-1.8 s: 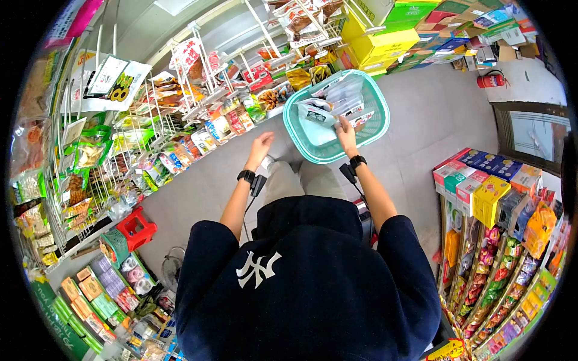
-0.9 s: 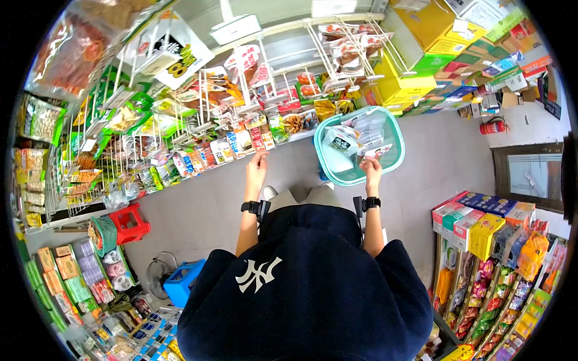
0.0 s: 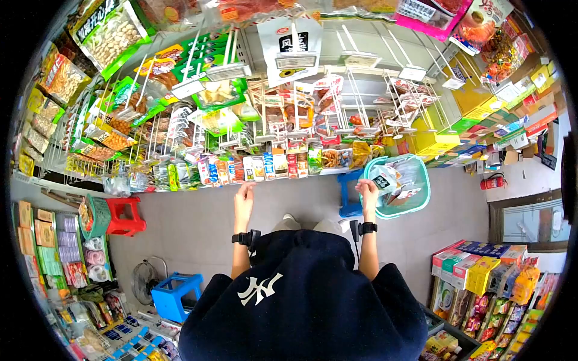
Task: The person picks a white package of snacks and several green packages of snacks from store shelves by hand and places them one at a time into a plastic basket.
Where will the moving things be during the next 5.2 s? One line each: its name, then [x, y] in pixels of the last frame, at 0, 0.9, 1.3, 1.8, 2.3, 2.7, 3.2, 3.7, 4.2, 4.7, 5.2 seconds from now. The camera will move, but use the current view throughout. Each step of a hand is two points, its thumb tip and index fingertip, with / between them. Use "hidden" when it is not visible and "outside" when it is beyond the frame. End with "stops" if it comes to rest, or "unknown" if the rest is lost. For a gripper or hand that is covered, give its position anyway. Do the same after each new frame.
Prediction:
white seaweed snack package: [291, 50] [291, 50] [291, 50] [291, 50] [293, 56] [293, 60] [295, 75] [298, 99] [297, 121] [298, 143] [301, 162]
left hand: [250, 185]/[255, 183] [241, 153]/[243, 147] [252, 110]/[250, 99] [270, 73]/[256, 61] [274, 60]/[274, 58] [272, 65]/[273, 62] [273, 83]/[274, 81] unknown
right hand: [364, 179]/[360, 178] [327, 148]/[322, 147] [319, 104]/[317, 95] [311, 69]/[325, 54] [311, 56]/[317, 50] [310, 64]/[310, 61] [315, 81]/[316, 80] [320, 108]/[321, 102] [320, 133]/[321, 125] [317, 161]/[318, 153] [314, 198]/[315, 189]

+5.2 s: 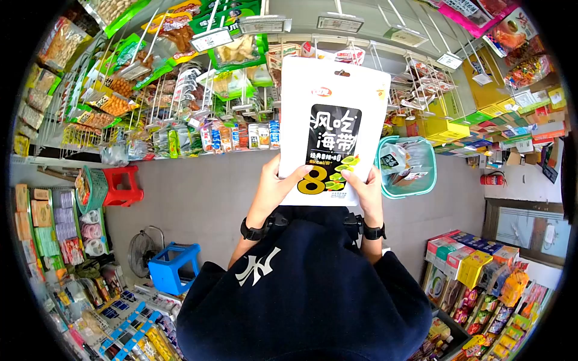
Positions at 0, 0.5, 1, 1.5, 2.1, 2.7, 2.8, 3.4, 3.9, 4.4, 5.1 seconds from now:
white seaweed snack package: [333, 132] [331, 142] [321, 144] [310, 142] [298, 140] [298, 147] [303, 147] [320, 143] [363, 152] [390, 160] [384, 165]
left hand: [308, 167]/[305, 154] [305, 192]/[304, 180] [295, 199]/[293, 189] [287, 200]/[283, 189] [268, 199]/[269, 194] [263, 199]/[269, 198] [263, 198]/[271, 200] [276, 189]/[282, 194] [319, 187]/[314, 194] [341, 189]/[334, 194] [350, 189]/[347, 177]
right hand: [345, 171]/[345, 162] [343, 186]/[345, 174] [333, 203]/[333, 187] [323, 204]/[324, 187] [315, 204]/[316, 185] [324, 199]/[320, 189] [326, 198]/[322, 190] [338, 197]/[333, 188] [365, 207]/[363, 196] [379, 213]/[380, 203] [378, 213]/[378, 206]

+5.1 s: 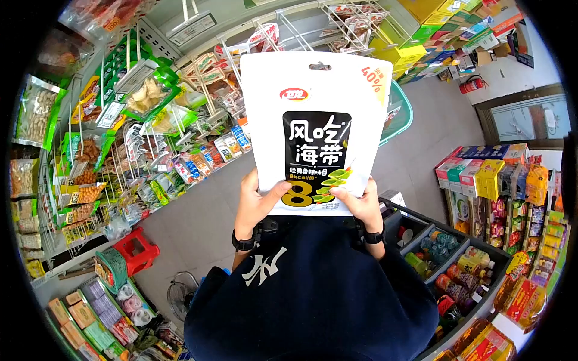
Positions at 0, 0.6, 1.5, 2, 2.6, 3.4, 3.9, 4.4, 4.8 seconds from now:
white seaweed snack package: [315, 135] [328, 137] [362, 124] [374, 132] [379, 144] [375, 121] [362, 118] [355, 116] [354, 115]
left hand: [288, 179]/[283, 167] [305, 157]/[302, 147] [367, 110]/[359, 98] [390, 108]/[384, 105] [391, 124]/[388, 123] [378, 106]/[375, 104] [361, 102]/[360, 102] [355, 101]/[354, 101] [351, 104]/[350, 104]
right hand: [334, 187]/[332, 179] [346, 166]/[347, 158] [404, 137]/[401, 133] [414, 142]/[411, 137] [414, 142]/[413, 141] [409, 118]/[406, 114] [389, 116]/[386, 113] [379, 114]/[377, 111] [378, 114]/[377, 112]

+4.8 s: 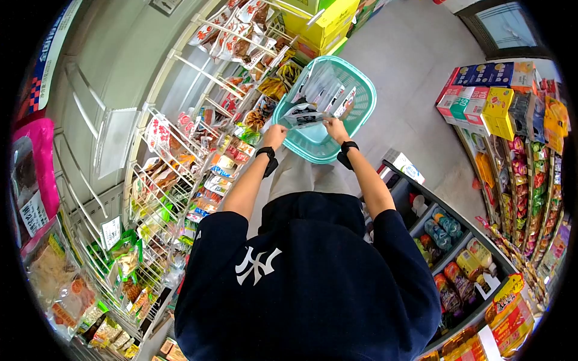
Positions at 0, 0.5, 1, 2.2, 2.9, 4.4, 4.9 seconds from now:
left hand: [285, 130]/[286, 128] [284, 138]/[285, 133] [275, 170]/[276, 169] [283, 223]/[283, 223] [278, 249]/[280, 249] [188, 304]/[185, 298] [156, 302]/[151, 297]
right hand: [324, 121]/[324, 116] [327, 120]/[329, 114] [343, 136]/[341, 132] [351, 167]/[348, 167] [309, 185]/[308, 184] [199, 268]/[197, 264] [158, 278]/[148, 269]

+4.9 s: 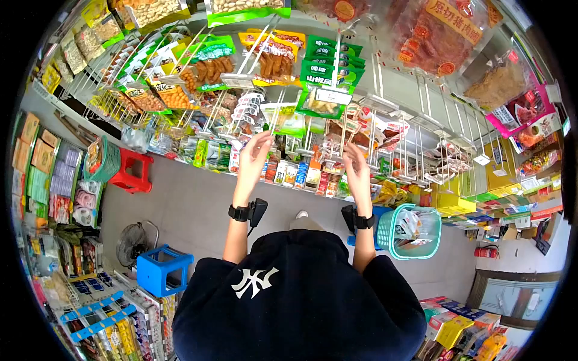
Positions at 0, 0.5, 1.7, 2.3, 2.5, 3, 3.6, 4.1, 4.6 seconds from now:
green chicken feet snack package: [324, 96] [324, 96] [328, 124] [328, 138] [329, 142] [330, 153] [318, 164] [300, 182] [274, 204]
left hand: [271, 140]/[272, 129] [305, 114]/[295, 97] [316, 130]/[316, 122] [314, 148]/[312, 139] [315, 152]/[314, 143] [314, 161]/[314, 154] [298, 173]/[301, 160] [274, 196]/[276, 179] [245, 221]/[247, 207]
right hand: [345, 153]/[350, 139] [334, 123]/[347, 110] [339, 138]/[338, 132] [339, 156]/[339, 146] [339, 161]/[338, 153] [338, 172]/[337, 164] [328, 181]/[326, 177] [301, 217]/[303, 209] [273, 241]/[276, 232]

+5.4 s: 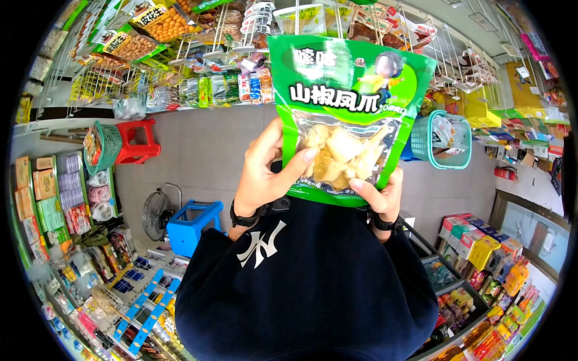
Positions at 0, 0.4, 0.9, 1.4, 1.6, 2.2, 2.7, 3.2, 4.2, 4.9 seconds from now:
green chicken feet snack package: [346, 123] [337, 123] [335, 126] [317, 127] [317, 126] [366, 123] [423, 134] [459, 149] [495, 179] [504, 194]
left hand: [312, 149]/[304, 111] [298, 144]/[293, 111] [294, 145]/[291, 112] [289, 146]/[270, 107] unknown
right hand: [353, 177]/[351, 164] [344, 175]/[342, 169] [341, 175]/[339, 170] [335, 193]/[340, 179] [333, 201]/[340, 183] [370, 198]/[375, 181] [404, 198]/[408, 189] [440, 202]/[441, 196] [478, 217]/[481, 209] [491, 225]/[487, 226]

